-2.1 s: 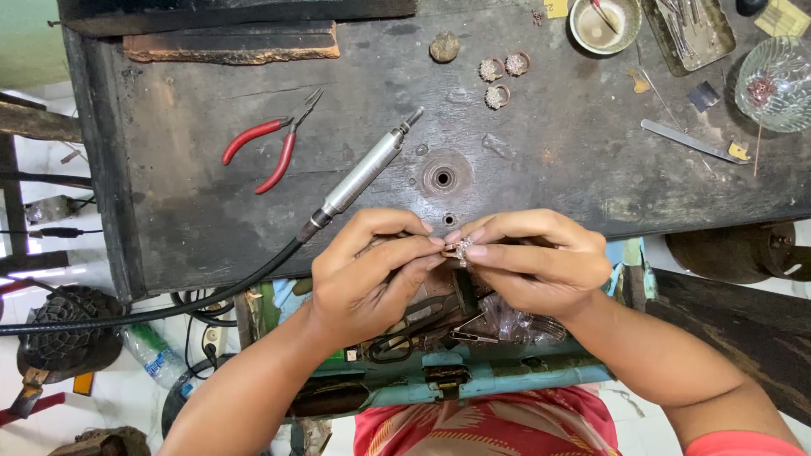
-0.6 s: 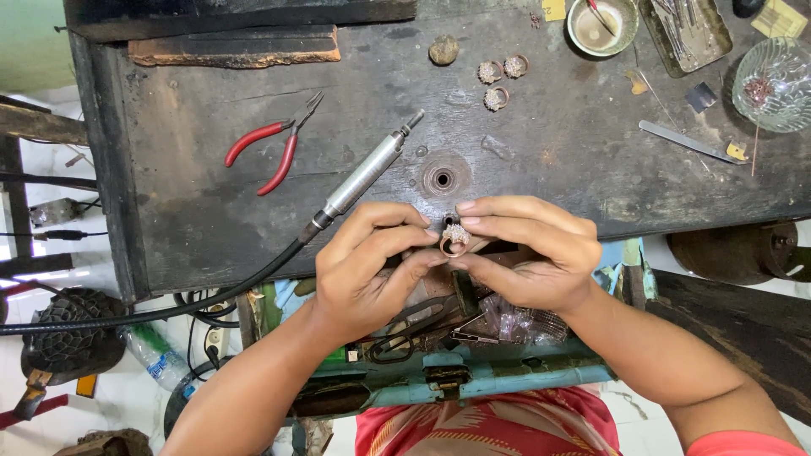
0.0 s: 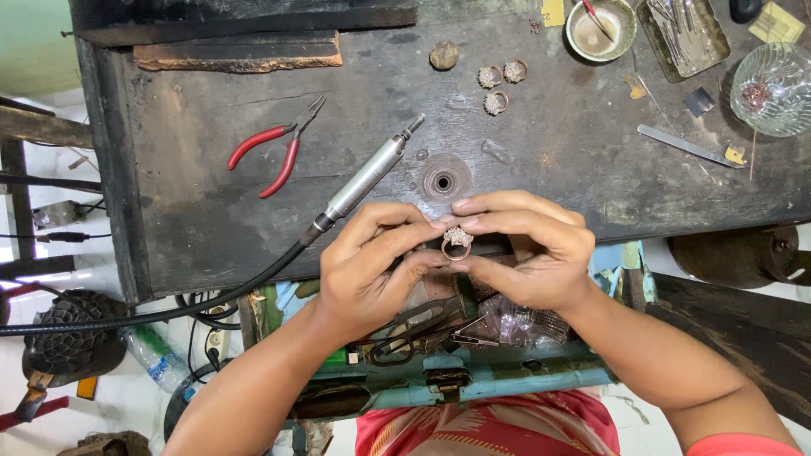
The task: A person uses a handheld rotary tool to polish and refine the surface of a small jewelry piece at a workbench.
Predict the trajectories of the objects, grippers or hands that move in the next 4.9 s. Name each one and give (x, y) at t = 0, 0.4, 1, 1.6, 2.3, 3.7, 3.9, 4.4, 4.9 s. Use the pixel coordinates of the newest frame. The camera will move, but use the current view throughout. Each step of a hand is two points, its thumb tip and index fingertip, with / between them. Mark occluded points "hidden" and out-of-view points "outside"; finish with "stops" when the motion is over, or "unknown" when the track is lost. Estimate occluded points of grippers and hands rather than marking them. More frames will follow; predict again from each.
ring with star-shaped jewelled cluster: (456, 243) (461, 243) (458, 243) (478, 234) (492, 177) (485, 190) (486, 190) (491, 184) (487, 190)
silver rotary tool handpiece: (366, 179) (366, 179) (366, 179) (374, 171) (414, 216) (417, 229) stops
left hand: (437, 243)/(440, 221) (442, 245)/(443, 226) (442, 250)/(441, 233) (401, 199)/(383, 167) (411, 238)/(401, 206) (415, 248)/(405, 216) (413, 246)/(400, 213) (410, 244)/(396, 216) (416, 248)/(404, 219)
right hand: (452, 257)/(467, 230) (451, 266)/(470, 237) (452, 268)/(469, 233) (464, 255)/(489, 240) (495, 184)/(509, 168) (487, 195)/(501, 189) (487, 195)/(499, 186) (492, 190)/(505, 177) (485, 197)/(498, 182)

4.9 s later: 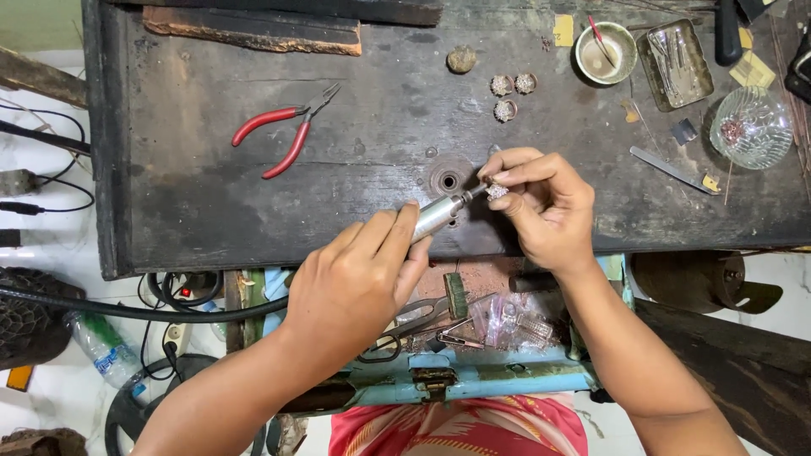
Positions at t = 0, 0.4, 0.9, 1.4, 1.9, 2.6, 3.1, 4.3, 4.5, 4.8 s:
right hand: (494, 196)/(506, 183) (500, 188)/(511, 157) (493, 188)/(493, 181) (491, 193)/(493, 164) (491, 187)/(486, 181) (491, 187)/(486, 183) (489, 185)/(491, 173) (484, 186)/(486, 165) (484, 190)/(480, 172) (481, 194)/(474, 176)

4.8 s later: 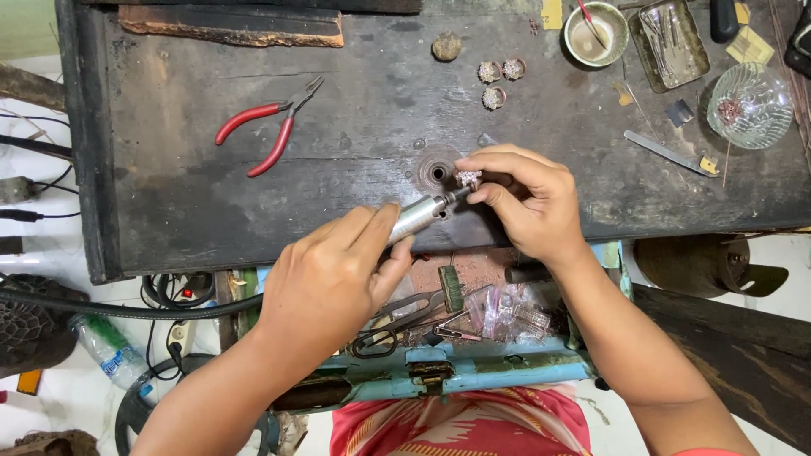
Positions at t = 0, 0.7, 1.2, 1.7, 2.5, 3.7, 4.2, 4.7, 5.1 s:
ring with star-shaped jewelled cluster: (470, 180) (468, 181) (466, 181) (470, 181) (487, 166) (495, 168) (501, 161) (493, 175) (494, 166)
silver rotary tool handpiece: (411, 219) (406, 217) (408, 220) (411, 222) (386, 194) (386, 193) (375, 148) (388, 153) (394, 169)
left hand: (403, 239)/(395, 218) (397, 234)/(389, 212) (398, 238)/(390, 216) (402, 239)/(392, 222) (377, 211)/(369, 193) (380, 210)/(370, 185) (363, 167)/(359, 136) (380, 176)/(370, 143) (435, 234)/(436, 210)
right hand: (470, 186)/(462, 168) (473, 183)/(459, 168) (472, 184)/(458, 169) (471, 184)/(463, 170) (496, 173)/(497, 153) (486, 184)/(507, 156) (495, 169)/(507, 142) (478, 190)/(502, 146) (477, 185)/(499, 144)

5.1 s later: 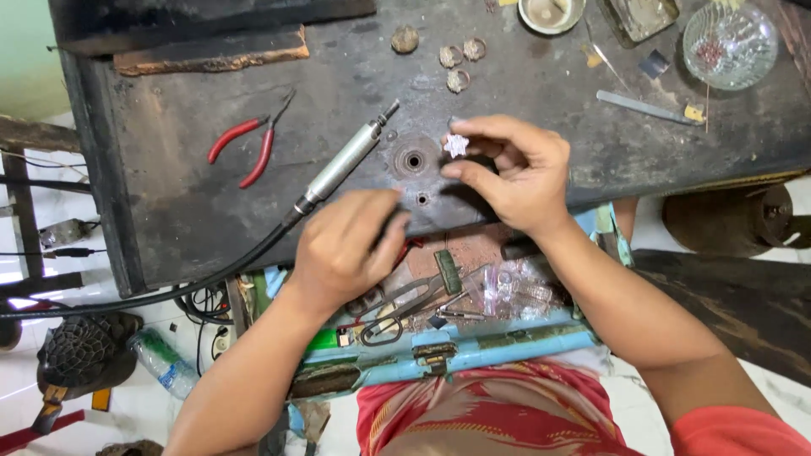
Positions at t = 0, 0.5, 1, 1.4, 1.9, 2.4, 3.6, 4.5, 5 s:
ring with star-shaped jewelled cluster: (455, 146) (451, 163) (449, 164) (442, 170) (437, 174) (435, 176) (442, 163) (437, 179) (436, 175)
small green block brush: (447, 271) (442, 265) (464, 254) (458, 197) (388, 149) (409, 162) (416, 169) (411, 164) (436, 188)
left hand: (408, 219)/(405, 196) (443, 287)/(452, 289) (444, 267)/(475, 249) (431, 208)/(459, 192) (365, 152)/(389, 137) (385, 165)/(412, 149) (389, 174)/(417, 161) (390, 166)/(411, 157) (419, 190)/(445, 184)
right hand: (442, 167)/(456, 124) (441, 181)/(466, 128) (440, 181)/(452, 150) (439, 189)/(447, 166) (433, 188)/(443, 169) (433, 186)/(445, 167) (442, 172)/(445, 152) (424, 183)/(435, 166) (433, 170)/(435, 169)

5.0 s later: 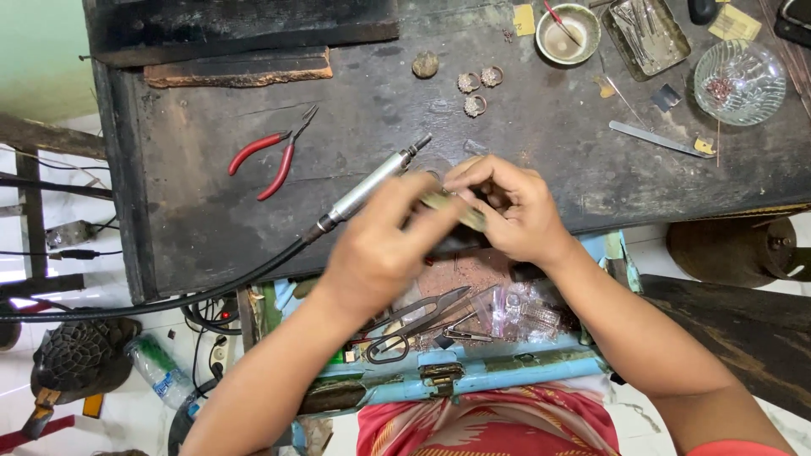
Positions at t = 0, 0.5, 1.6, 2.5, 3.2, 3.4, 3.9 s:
ring with star-shaped jewelled cluster: (453, 196) (453, 192) (489, 215) (480, 212) (482, 192) (479, 177) (474, 160)
small green block brush: (455, 209) (465, 217) hidden hidden (471, 345) stops
small clear zip bag of jewelry: (512, 308) (512, 308) (532, 311) (521, 311) (434, 237) (433, 208) (436, 206)
left hand: (438, 210)/(464, 205) (455, 223)/(479, 214) (501, 330)/(522, 305) (505, 336)/(519, 315) (429, 281)/(423, 223) (416, 252)/(427, 170) (424, 235)/(425, 161)
right hand: (450, 191)/(452, 190) (450, 198)/(451, 188) (481, 229)/(499, 201) (473, 228)/(489, 200) (479, 206)/(487, 180) (474, 192)/(483, 165) (471, 175)/(482, 148)

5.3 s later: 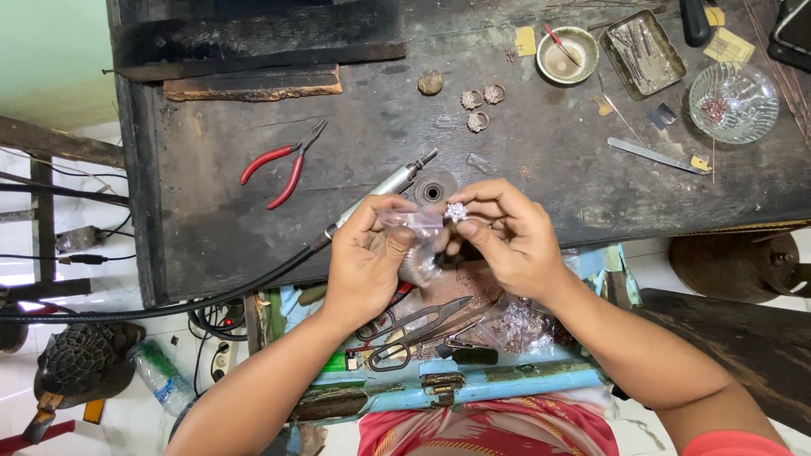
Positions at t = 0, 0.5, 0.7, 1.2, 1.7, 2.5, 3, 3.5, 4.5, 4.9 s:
ring with star-shaped jewelled cluster: (455, 212) (444, 221) (439, 217) (428, 223) (443, 224) (443, 221) (443, 212) (440, 224) (438, 227) (438, 236)
small clear zip bag of jewelry: (417, 243) (417, 246) (414, 243) (414, 240) (428, 232) (436, 227) (437, 220) (428, 225) (428, 234) (426, 240)
left hand: (405, 222)/(411, 201) (452, 262)/(424, 210) (444, 248)/(423, 207) (440, 245)/(424, 201) (440, 250)/(432, 198) (433, 239)/(442, 207) (442, 248)/(422, 190) (438, 247)/(429, 200) (436, 250)/(428, 197) (425, 268)/(426, 192)
right hand: (461, 223)/(452, 204) (444, 230)/(447, 208) (453, 214)/(445, 200) (445, 222)/(438, 222) (455, 223)/(454, 226) (458, 211)/(455, 211) (455, 214)/(455, 197) (450, 217)/(448, 214) (442, 236)/(440, 209) (442, 259)/(434, 219)

